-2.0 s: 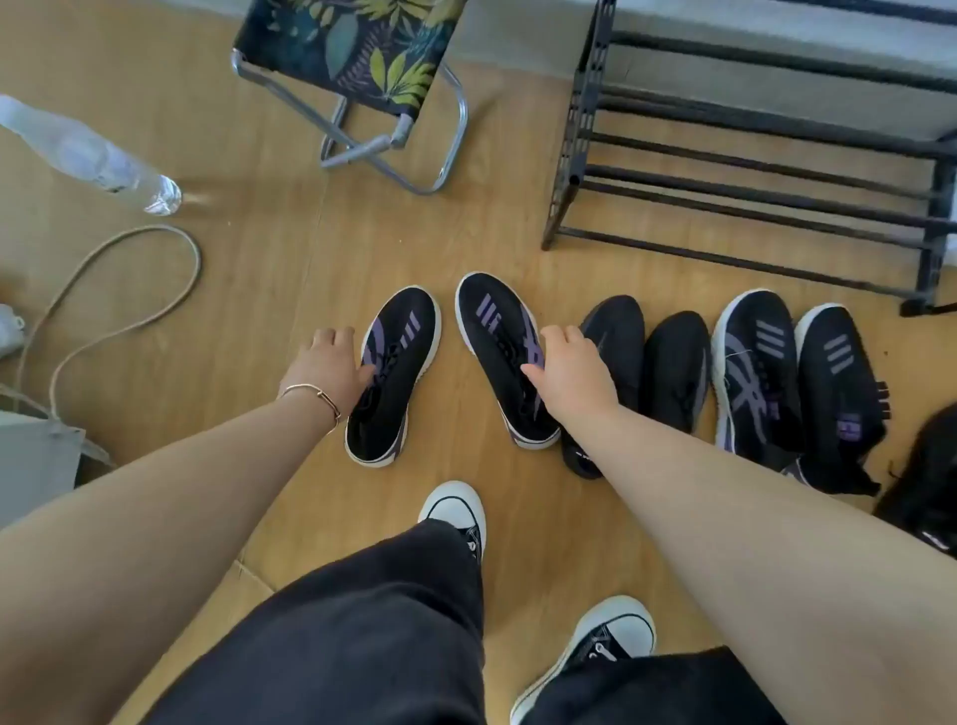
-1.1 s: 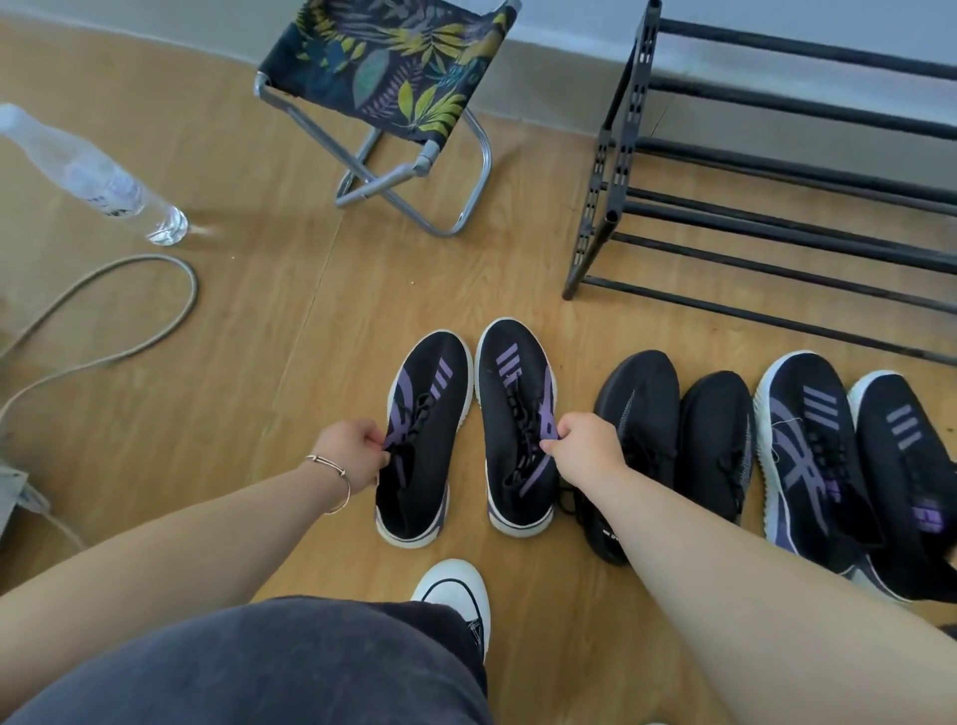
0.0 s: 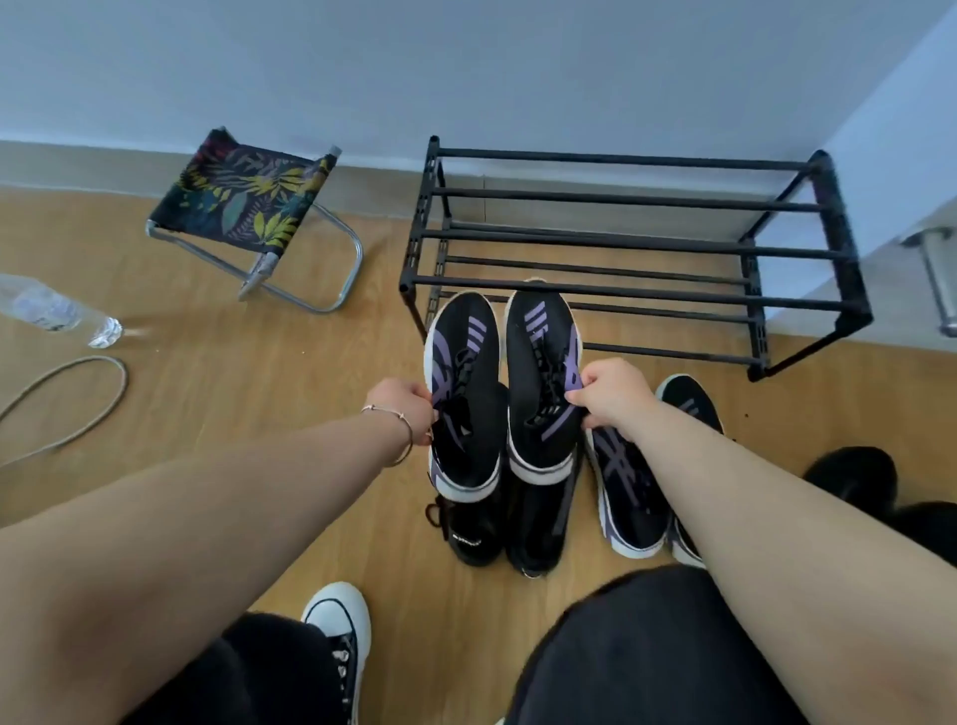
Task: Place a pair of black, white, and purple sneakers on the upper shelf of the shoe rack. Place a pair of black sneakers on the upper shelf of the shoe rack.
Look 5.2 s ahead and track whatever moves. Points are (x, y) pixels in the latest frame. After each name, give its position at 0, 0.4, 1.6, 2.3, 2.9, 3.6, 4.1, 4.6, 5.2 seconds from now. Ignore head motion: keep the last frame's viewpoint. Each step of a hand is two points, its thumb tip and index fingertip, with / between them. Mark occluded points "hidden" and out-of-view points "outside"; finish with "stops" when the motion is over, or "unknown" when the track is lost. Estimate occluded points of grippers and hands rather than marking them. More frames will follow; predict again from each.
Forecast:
black, white and purple sneaker: (464, 395) (494, 340) (488, 257) (466, 263) stops
black, white and purple sneaker: (543, 383) (571, 335) (541, 258) (528, 271) stops
black sneaker: (476, 523) (476, 523) (476, 523) (476, 523) (476, 523) (471, 472) (464, 402) (466, 279) (466, 206)
black sneaker: (538, 523) (538, 523) (538, 523) (538, 523) (538, 523) (539, 483) (548, 415) (555, 291) (537, 211)
left hand: (428, 414)/(433, 410) (447, 365)/(454, 357) (449, 288)/(455, 288) (478, 359)/(458, 326) (471, 492)/(444, 460) (457, 501)/(445, 483) (444, 438)/(437, 417) (444, 306)/(433, 290) (451, 212)/(441, 211)
right hand: (570, 394)/(582, 398) (582, 363)/(602, 370) (569, 299)/(566, 311) (558, 385)/(578, 366) (569, 508)/(577, 511) (548, 519)/(559, 506) (563, 464)/(567, 443) (573, 335)/(580, 320) (546, 225)/(559, 227)

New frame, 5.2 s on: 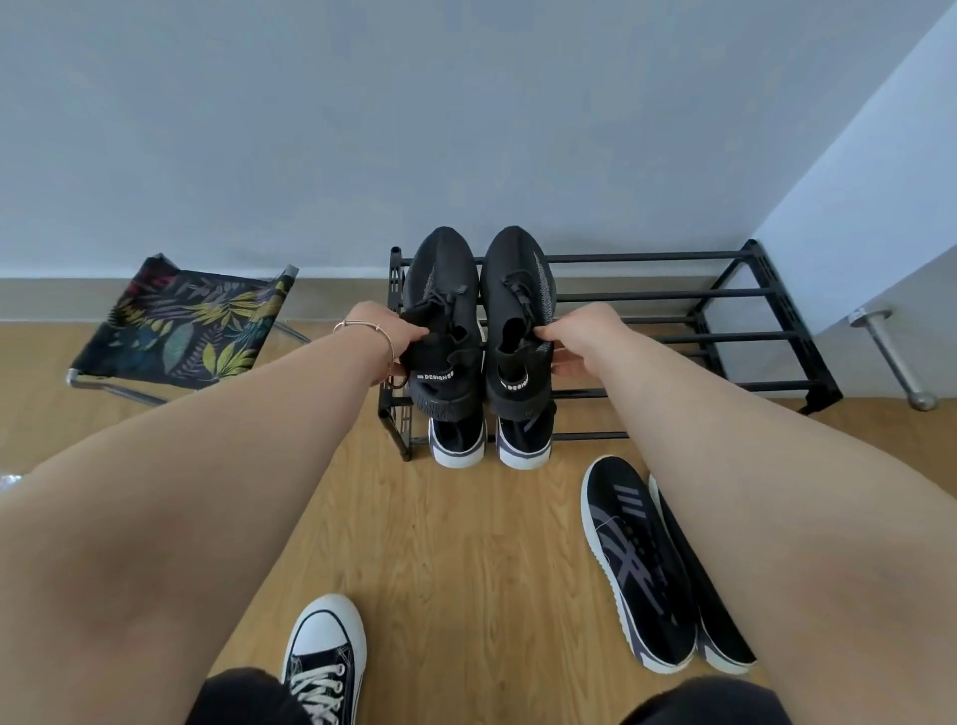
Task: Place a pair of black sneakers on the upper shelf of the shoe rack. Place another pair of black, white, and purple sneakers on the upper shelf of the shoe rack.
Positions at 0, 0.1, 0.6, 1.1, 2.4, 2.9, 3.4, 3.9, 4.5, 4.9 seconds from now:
black, white and purple sneaker: (639, 562) (639, 562) (639, 562) (639, 562) (639, 562) (644, 561) (655, 564) (691, 525) (684, 492) (684, 375)
black, white and purple sneaker: (710, 605) (710, 605) (710, 605) (710, 605) (710, 605) (821, 620) (842, 642) (940, 618) (887, 555) (856, 408)
left hand: (431, 333)/(419, 331) (430, 330)/(417, 331) (426, 311)/(412, 341) (464, 310)/(423, 290) (640, 578)/(586, 546) (642, 613)/(604, 580) (634, 616)/(609, 570) (668, 588)/(640, 535) (669, 556)/(639, 506) (669, 433)/(645, 396)
right hand: (530, 336)/(542, 336) (529, 330)/(542, 334) (532, 311)/(539, 337) (547, 323)/(568, 309) (748, 569)/(767, 559) (740, 601)/(745, 578) (757, 653)/(764, 614) (834, 643)/(831, 590) (833, 602)/(828, 552) (836, 466)/(825, 433)

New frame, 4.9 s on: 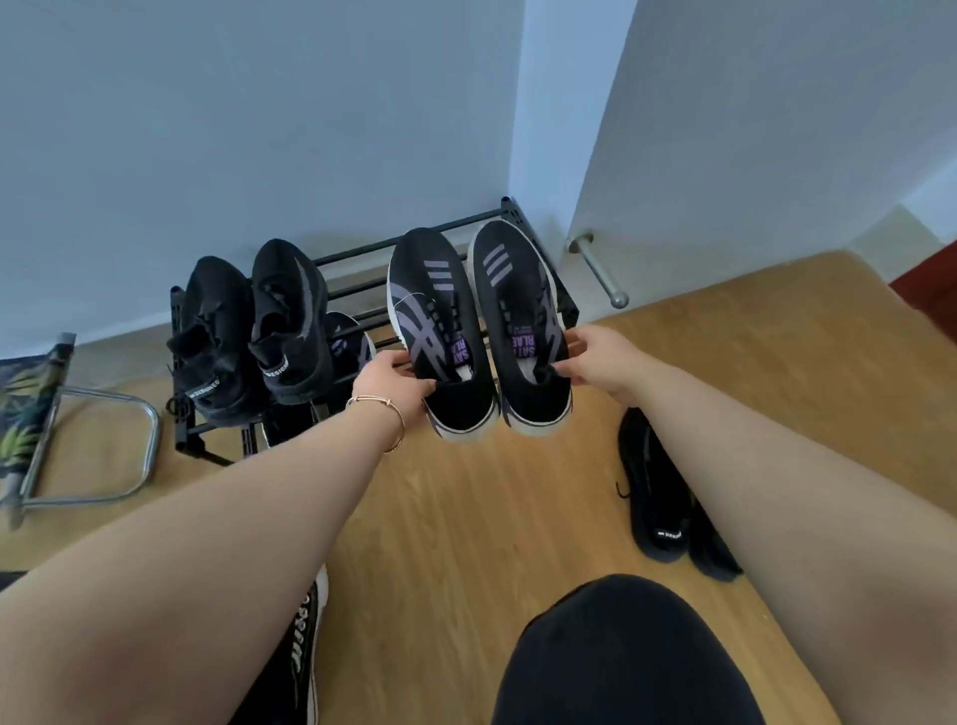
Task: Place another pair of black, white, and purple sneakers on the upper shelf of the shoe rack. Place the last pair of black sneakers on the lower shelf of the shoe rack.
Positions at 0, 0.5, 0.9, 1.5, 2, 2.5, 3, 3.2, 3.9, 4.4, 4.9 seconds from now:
black, white and purple sneaker: (441, 332) (398, 284) (393, 288) stops
black, white and purple sneaker: (519, 324) (466, 272) (459, 273) stops
black sneaker: (655, 486) (655, 486) (655, 486) (655, 486) (655, 486) (655, 486) (655, 486) (655, 486) (689, 485) (680, 493) (580, 490)
black sneaker: (712, 541) (712, 541) (712, 541) (712, 541) (712, 541) (712, 541) (712, 541) (712, 541) (782, 517) (766, 523) (672, 496)
left hand: (431, 385)/(414, 359) (388, 315)/(386, 305) (378, 304)/(370, 304) (364, 269)/(351, 258) (459, 316)/(427, 268) (562, 369)/(541, 315) (637, 445)/(621, 391) (652, 466)/(643, 415) (647, 492)/(621, 473) (621, 504)/(618, 466) (537, 520)/(529, 487)
right hand: (555, 372)/(548, 348) (491, 289)/(499, 284) (485, 277)/(496, 276) (490, 256)/(503, 236) (525, 308)/(546, 269) (656, 408)/(681, 382) (740, 495)/(761, 482) (742, 507)/(766, 499) (746, 528)/(747, 532) (731, 545)/(734, 547) (648, 523)/(660, 525)

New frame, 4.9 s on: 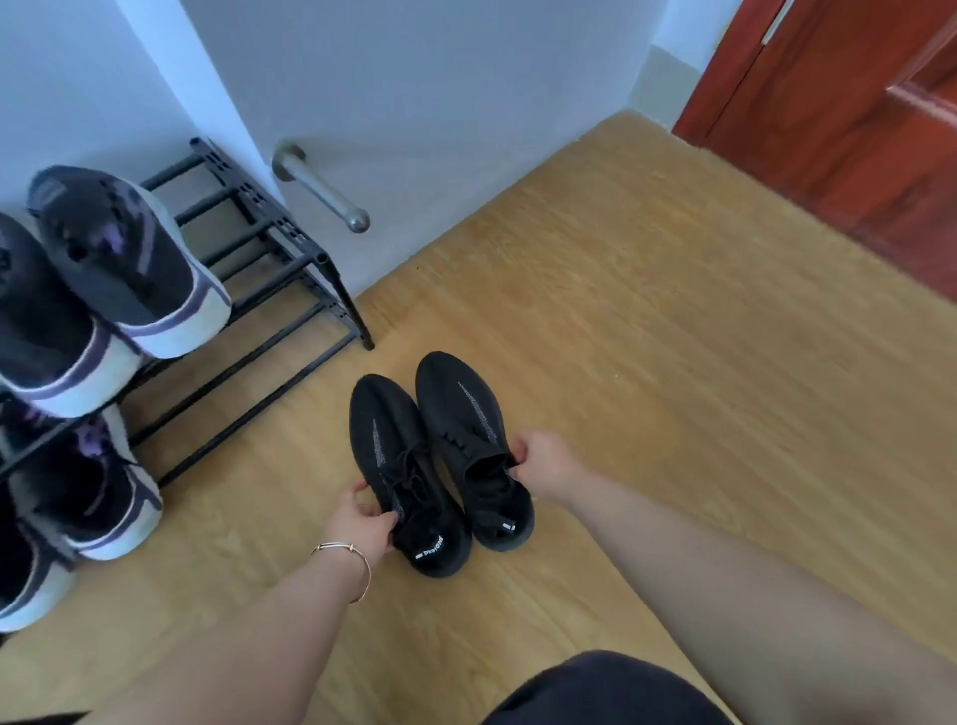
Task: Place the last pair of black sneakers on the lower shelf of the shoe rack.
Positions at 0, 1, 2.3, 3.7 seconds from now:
black sneaker: (407, 474) (241, 433) (213, 406) (209, 394)
black sneaker: (474, 448) (317, 390) (294, 368) (290, 353)
left hand: (394, 521)/(375, 487) (245, 468)/(209, 450) (232, 447)/(205, 437) (232, 422)/(184, 411)
right hand: (512, 467)/(521, 466) (346, 398)/(355, 392) (309, 389)/(316, 363) (301, 379)/(305, 337)

